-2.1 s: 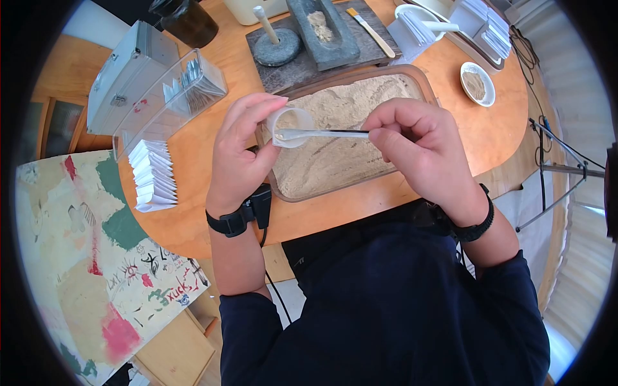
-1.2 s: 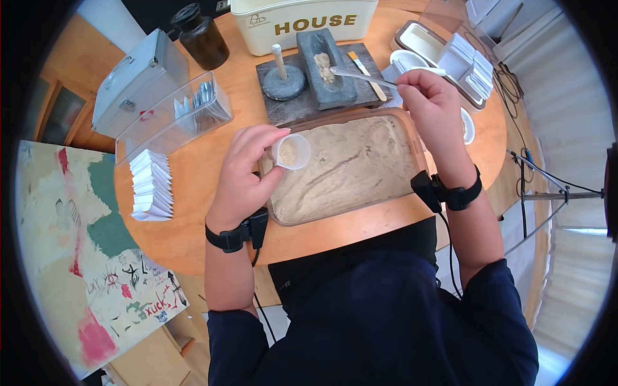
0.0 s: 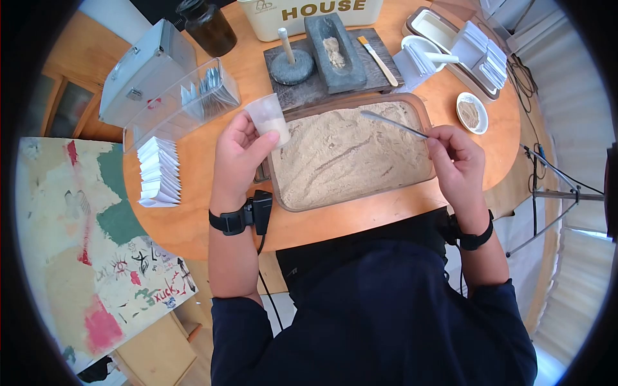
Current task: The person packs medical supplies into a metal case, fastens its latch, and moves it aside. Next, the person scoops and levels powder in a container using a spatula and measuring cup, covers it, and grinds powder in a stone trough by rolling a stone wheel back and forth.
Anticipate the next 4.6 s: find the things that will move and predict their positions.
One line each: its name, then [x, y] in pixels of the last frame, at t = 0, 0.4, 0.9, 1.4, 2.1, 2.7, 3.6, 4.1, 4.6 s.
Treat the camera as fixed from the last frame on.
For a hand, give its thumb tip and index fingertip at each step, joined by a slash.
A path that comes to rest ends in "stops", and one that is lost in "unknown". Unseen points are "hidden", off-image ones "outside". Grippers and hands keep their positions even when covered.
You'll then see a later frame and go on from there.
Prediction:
small translucent measuring cup: [268, 120] [239, 123] [224, 170] [226, 172] [228, 181] [253, 180] [470, 72] [465, 86] [454, 82]
thin metal spatula: [399, 125] [412, 136] [423, 140] [420, 142] [420, 145] [423, 145] [426, 150] [432, 156] [431, 157]
left hand: [276, 131]/[270, 106] [256, 138]/[238, 112] [240, 176]/[225, 163] [240, 179]/[228, 170] [242, 190]/[225, 175] [259, 189]/[243, 167] [473, 87]/[474, 57] [463, 92]/[469, 72] [471, 81]/[467, 54]
right hand: [432, 139]/[429, 139] [441, 151]/[438, 150] [451, 153]/[448, 150] [449, 155]/[446, 153] [448, 157]/[445, 155] [451, 157]/[448, 156] [445, 163]/[441, 160] [449, 165]/[445, 160] [450, 165]/[446, 163]

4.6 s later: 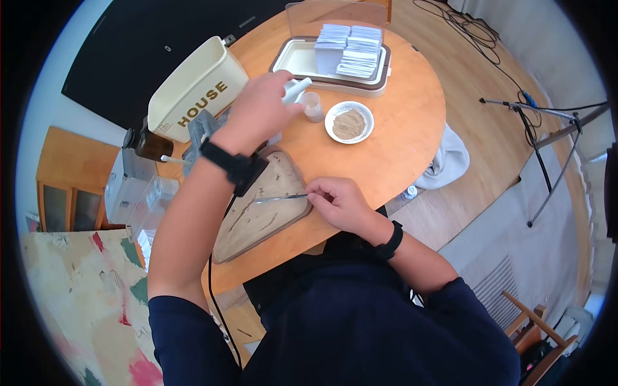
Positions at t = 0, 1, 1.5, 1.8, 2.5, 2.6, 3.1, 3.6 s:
thin metal spatula: [284, 198] [252, 122] [203, 142] [273, 82] [356, 97] [369, 115] [363, 122] [357, 125]
left hand: [295, 106]/[285, 80] [157, 211]/[160, 209] [161, 213]/[164, 211] [163, 213]/[165, 210] [167, 210]/[169, 208] stops
right hand: [312, 196]/[309, 194] [274, 136]/[274, 135] [219, 148]/[224, 148] [289, 75]/[293, 72] [378, 95]/[380, 99] [392, 112]/[393, 116] [381, 116]/[393, 109] [376, 131]/[390, 120]

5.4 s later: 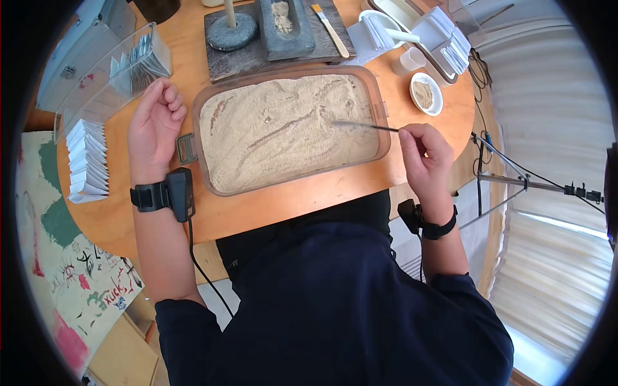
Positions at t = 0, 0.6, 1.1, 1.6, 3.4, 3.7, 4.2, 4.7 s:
thin metal spatula: [369, 126] [377, 98] [372, 107] [381, 111] [279, 128] [223, 139] [289, 166] [265, 116]
right hand: [401, 132]/[403, 134] [404, 107]/[407, 110] [403, 111]/[406, 114] [409, 122]/[412, 125] [310, 124]/[309, 123] [245, 140]/[244, 135] [317, 161]/[311, 157] [291, 121]/[292, 119]

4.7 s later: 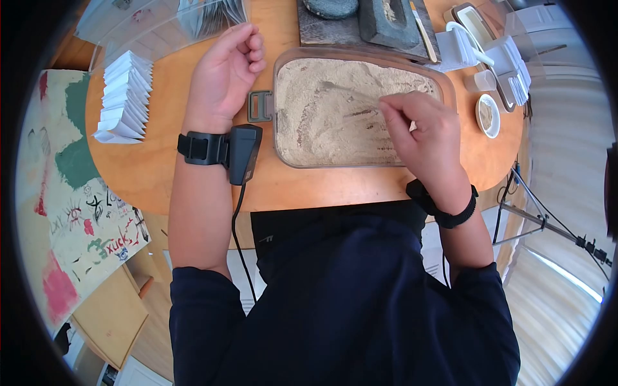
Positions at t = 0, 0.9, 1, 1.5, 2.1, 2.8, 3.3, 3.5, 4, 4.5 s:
thin metal spatula: [355, 95] [422, 136] [438, 141] [439, 138] [489, 122] stops
brown rectangular powder container: [359, 109] [359, 109] [359, 109] [359, 109] [359, 109] [361, 112] [366, 128] [363, 128] [360, 137] [365, 135]
left hand: [242, 29]/[251, 31] [239, 30]/[249, 31] [240, 30]/[250, 32] [240, 30]/[248, 32] [240, 29]/[249, 30] [268, 104]/[266, 100] [270, 128]/[268, 122] [272, 127]/[268, 120] [258, 144]/[253, 133] [262, 149]/[259, 137]
right hand: [387, 108]/[389, 106] [452, 153]/[452, 151] [463, 157]/[463, 157] [465, 154]/[461, 155] [500, 141]/[497, 144] [456, 125]/[450, 122] [462, 145]/[454, 138] [457, 141]/[450, 135] [460, 148]/[453, 141] [466, 141]/[457, 134]

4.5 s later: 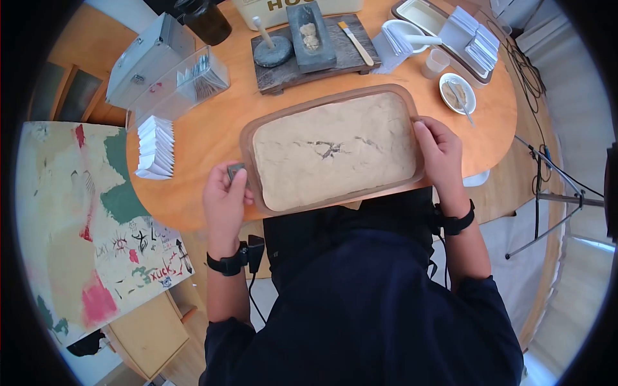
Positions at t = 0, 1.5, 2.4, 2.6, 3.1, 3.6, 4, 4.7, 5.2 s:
brown rectangular powder container: [332, 149] [279, 175] [314, 161] [322, 155] [314, 151] [318, 153] [322, 150] [327, 149] [327, 152]
left hand: [241, 171]/[240, 164] [191, 204]/[188, 198] [219, 190]/[218, 183] [229, 172]/[226, 165] [220, 165]/[219, 159] [225, 166]/[223, 157] [228, 170]/[225, 161] [238, 162]/[235, 155] [237, 165]/[235, 157]
right hand: [416, 124]/[410, 121] [358, 142]/[355, 141] [395, 132]/[392, 137] [406, 129]/[403, 133] [399, 128]/[396, 130] [407, 128]/[404, 132] stops

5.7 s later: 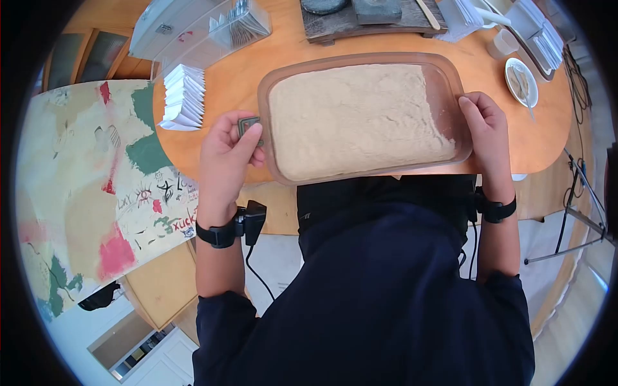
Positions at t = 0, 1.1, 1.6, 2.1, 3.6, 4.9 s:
brown rectangular powder container: [365, 118] [373, 108] [370, 108] [370, 111] [391, 109] [387, 103]
left hand: [256, 124]/[256, 116] [258, 115]/[257, 108] [257, 114]/[256, 106] [254, 123]/[253, 114] [290, 108]/[287, 99] [300, 133]/[275, 110]
right hand: [459, 98]/[454, 103] [468, 101]/[464, 105] [463, 99]/[459, 103] [460, 97]/[457, 102] [480, 101]/[478, 105] [480, 112]/[480, 99]

